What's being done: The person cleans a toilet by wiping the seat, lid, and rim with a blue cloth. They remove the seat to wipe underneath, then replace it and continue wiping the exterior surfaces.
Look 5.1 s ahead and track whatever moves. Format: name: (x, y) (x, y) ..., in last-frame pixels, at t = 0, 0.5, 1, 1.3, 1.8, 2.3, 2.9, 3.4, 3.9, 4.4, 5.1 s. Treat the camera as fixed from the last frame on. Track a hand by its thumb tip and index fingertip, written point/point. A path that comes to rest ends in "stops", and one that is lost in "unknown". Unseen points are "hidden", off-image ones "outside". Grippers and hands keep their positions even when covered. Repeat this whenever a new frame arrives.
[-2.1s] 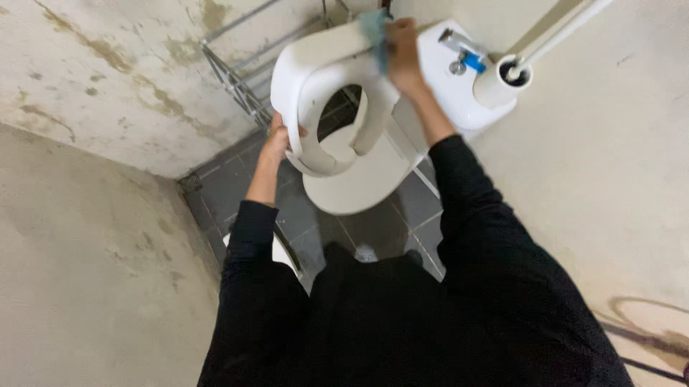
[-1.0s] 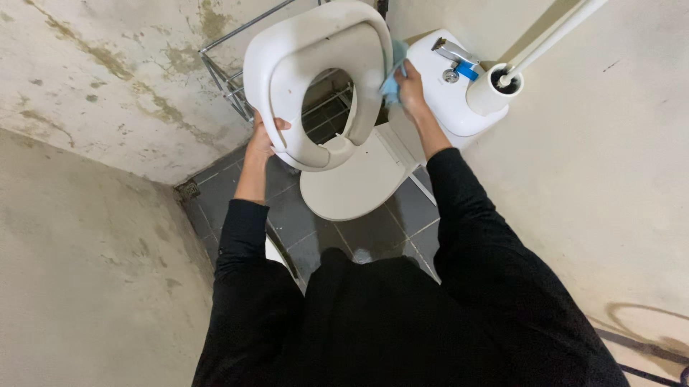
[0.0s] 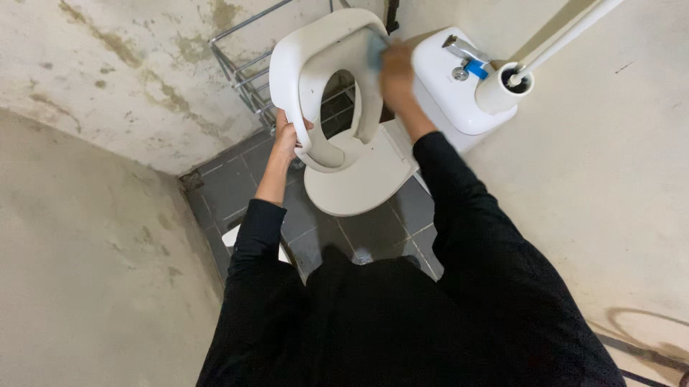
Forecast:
white child toilet training seat: (327, 86) (325, 73) (318, 74) (311, 74) (315, 71) (331, 78) (349, 108) (350, 115) (346, 115) (348, 99) (343, 95)
blue cloth: (376, 52) (298, 85) (372, 51) (363, 116) (395, 89) (403, 72) (366, 75) (361, 84) (352, 72) (392, 36) (375, 35)
left hand: (308, 125)/(297, 104) (299, 111)/(294, 96) (301, 114)/(290, 94) (297, 111)/(286, 94) (289, 115)/(291, 101) (297, 131)/(304, 128) (322, 102)/(318, 50) (335, 103)/(339, 66) (341, 99)/(332, 62) (323, 102)/(313, 81) (308, 111)/(301, 101)
right hand: (383, 71)/(379, 54) (310, 105)/(297, 91) (379, 75)/(374, 59) (372, 132)/(363, 115) (393, 90)/(384, 85) (394, 75)/(404, 65) (365, 89)/(373, 56) (363, 96)/(368, 71) (353, 76)/(360, 55) (391, 65)/(375, 36) (398, 52)/(380, 18)

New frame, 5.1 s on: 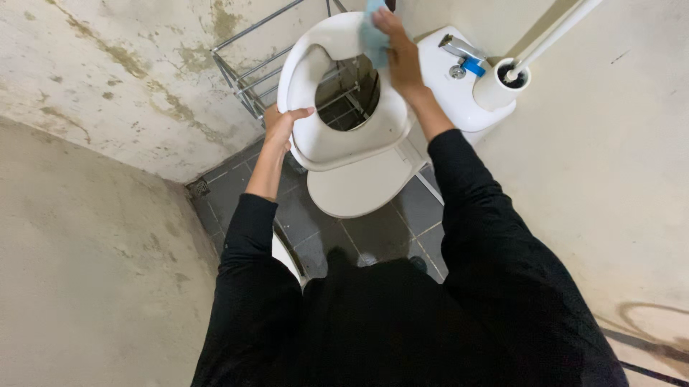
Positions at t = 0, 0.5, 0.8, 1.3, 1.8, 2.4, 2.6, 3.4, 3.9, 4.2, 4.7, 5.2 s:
white child toilet training seat: (344, 95) (348, 94) (341, 87) (331, 74) (336, 86) (363, 90) (369, 89) (365, 85) (365, 87) (364, 91) (355, 76) (327, 56)
blue cloth: (374, 34) (374, 26) (415, 63) (406, 64) (375, 126) (369, 162) (394, 137) (390, 125) (405, 110) (389, 140) (422, 91) (413, 65)
left hand: (310, 111)/(304, 102) (312, 113)/(306, 105) (301, 111)/(296, 102) (307, 102)/(299, 97) (316, 108)/(300, 106) (344, 121)/(330, 117) (349, 122)/(337, 120) (347, 125)/(335, 122) (349, 124)/(338, 122) (350, 128)/(338, 126) (336, 121)/(327, 116) (303, 104)/(304, 101)
right hand: (398, 50)/(378, 17) (398, 39)/(379, 12) (417, 69)/(416, 70) (411, 98)/(397, 66) (384, 145)/(362, 131) (374, 171)/(371, 155) (395, 149)/(394, 131) (389, 138)/(392, 116) (405, 126)/(406, 102) (391, 150)/(390, 126) (422, 99)/(419, 100) (411, 73)/(408, 73)

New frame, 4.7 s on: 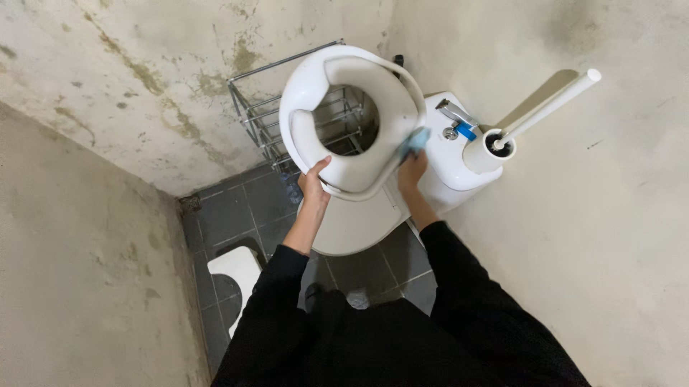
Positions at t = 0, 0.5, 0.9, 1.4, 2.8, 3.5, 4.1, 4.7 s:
white child toilet training seat: (351, 121) (327, 101) (316, 99) (318, 101) (344, 119) (349, 112) (347, 114) (337, 125)
blue cloth: (415, 143) (408, 118) (360, 157) (405, 95) (409, 136) (419, 141) (401, 100) (402, 91)
left hand: (327, 160)/(321, 154) (299, 141)/(301, 138) (291, 136)/(290, 132) (294, 142)/(295, 139) (324, 160)/(331, 163) (316, 108)/(303, 65) (320, 113)/(307, 94) (322, 125)/(310, 105)
right hand: (414, 150)/(411, 150) (405, 125)/(402, 125) (352, 165)/(368, 155) (400, 104)/(405, 93) (375, 148)/(398, 130) (386, 150)/(405, 123) (397, 124)/(412, 92) (398, 117)/(403, 111)

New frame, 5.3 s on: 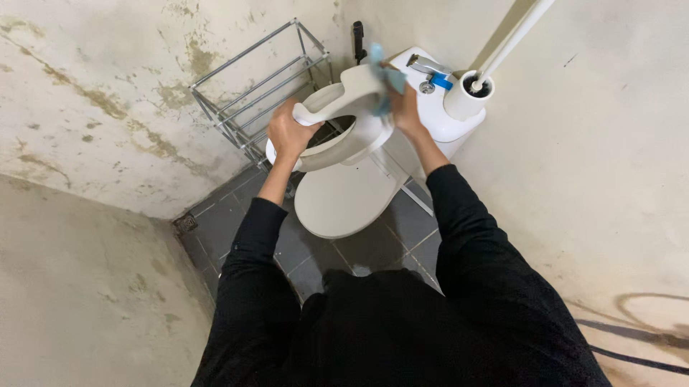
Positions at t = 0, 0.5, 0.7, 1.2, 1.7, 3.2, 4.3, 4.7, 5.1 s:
white child toilet training seat: (334, 120) (336, 105) (318, 90) (296, 93) (298, 86) (375, 132) (307, 100) stops
blue cloth: (386, 80) (390, 68) (364, 30) (345, 38) hidden (385, 68) (361, 90) (316, 79) (362, 91)
left hand: (323, 121)/(302, 110) (308, 117)/(282, 111) (294, 110)/(270, 106) (274, 121)/(252, 111) (278, 123)/(260, 114) (351, 142)/(322, 142) (282, 115)/(259, 112) stops
right hand: (389, 89)/(388, 81) (389, 79)/(391, 74) (363, 36)/(370, 25) (351, 53)/(348, 30) unknown

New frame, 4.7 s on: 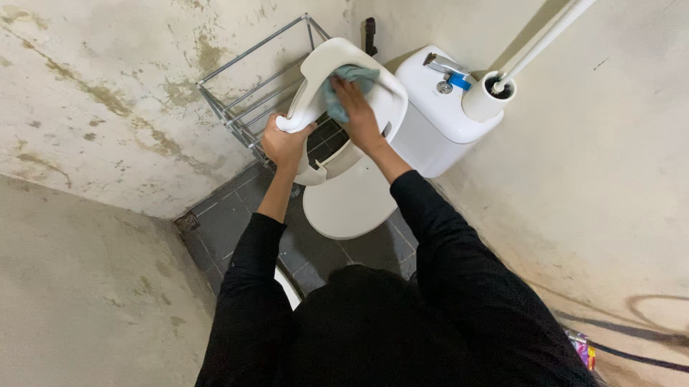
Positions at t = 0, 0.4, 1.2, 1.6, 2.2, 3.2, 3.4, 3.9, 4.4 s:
white child toilet training seat: (342, 110) (338, 108) (341, 90) (335, 95) (310, 81) (333, 86) (343, 92) (342, 121) (337, 131)
blue cloth: (347, 89) (390, 100) (363, 150) (409, 100) (384, 128) (414, 56) (418, 44) (347, 69) (361, 80)
left hand: (314, 124)/(291, 120) (313, 121)/(289, 120) (314, 115)/(294, 118) (311, 123)/(298, 119) (304, 120)/(308, 128) (317, 122)/(310, 130) (321, 124)/(309, 122) (330, 128)/(309, 115) (331, 130)/(310, 118)
right hand: (349, 109)/(338, 79) (386, 125)/(387, 89) (360, 175)/(358, 144) (412, 119)/(415, 88) (377, 160)/(371, 123) (416, 68)/(413, 45) (418, 46)/(411, 26) (363, 87)/(338, 74) (367, 109)/(344, 93)

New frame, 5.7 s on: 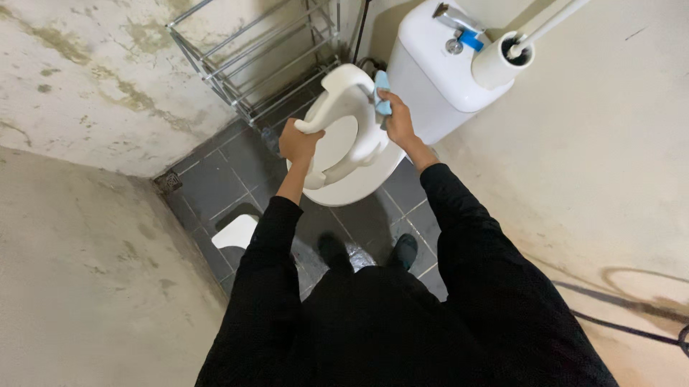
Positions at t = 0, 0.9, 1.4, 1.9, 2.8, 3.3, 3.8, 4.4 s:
white child toilet training seat: (339, 127) (311, 141) (300, 147) (285, 142) (267, 175) (285, 169) (290, 171) (273, 181)
blue cloth: (382, 94) (381, 152) (373, 160) (370, 120) (322, 138) (394, 124) (403, 137) (343, 183)
left hand: (323, 132)/(303, 127) (299, 158)/(287, 162) (298, 172)/(291, 176) (285, 168)/(279, 169) (265, 184)/(259, 183) (268, 171)/(263, 169) (278, 173)/(274, 169) (268, 182)/(265, 179)
right hand: (391, 117)/(378, 94) (388, 154)/(378, 141) (381, 168)/(364, 161) (355, 132)/(360, 115) (324, 145)/(316, 145) (396, 138)/(387, 128) (403, 147)/(397, 141) (350, 193)/(336, 194)

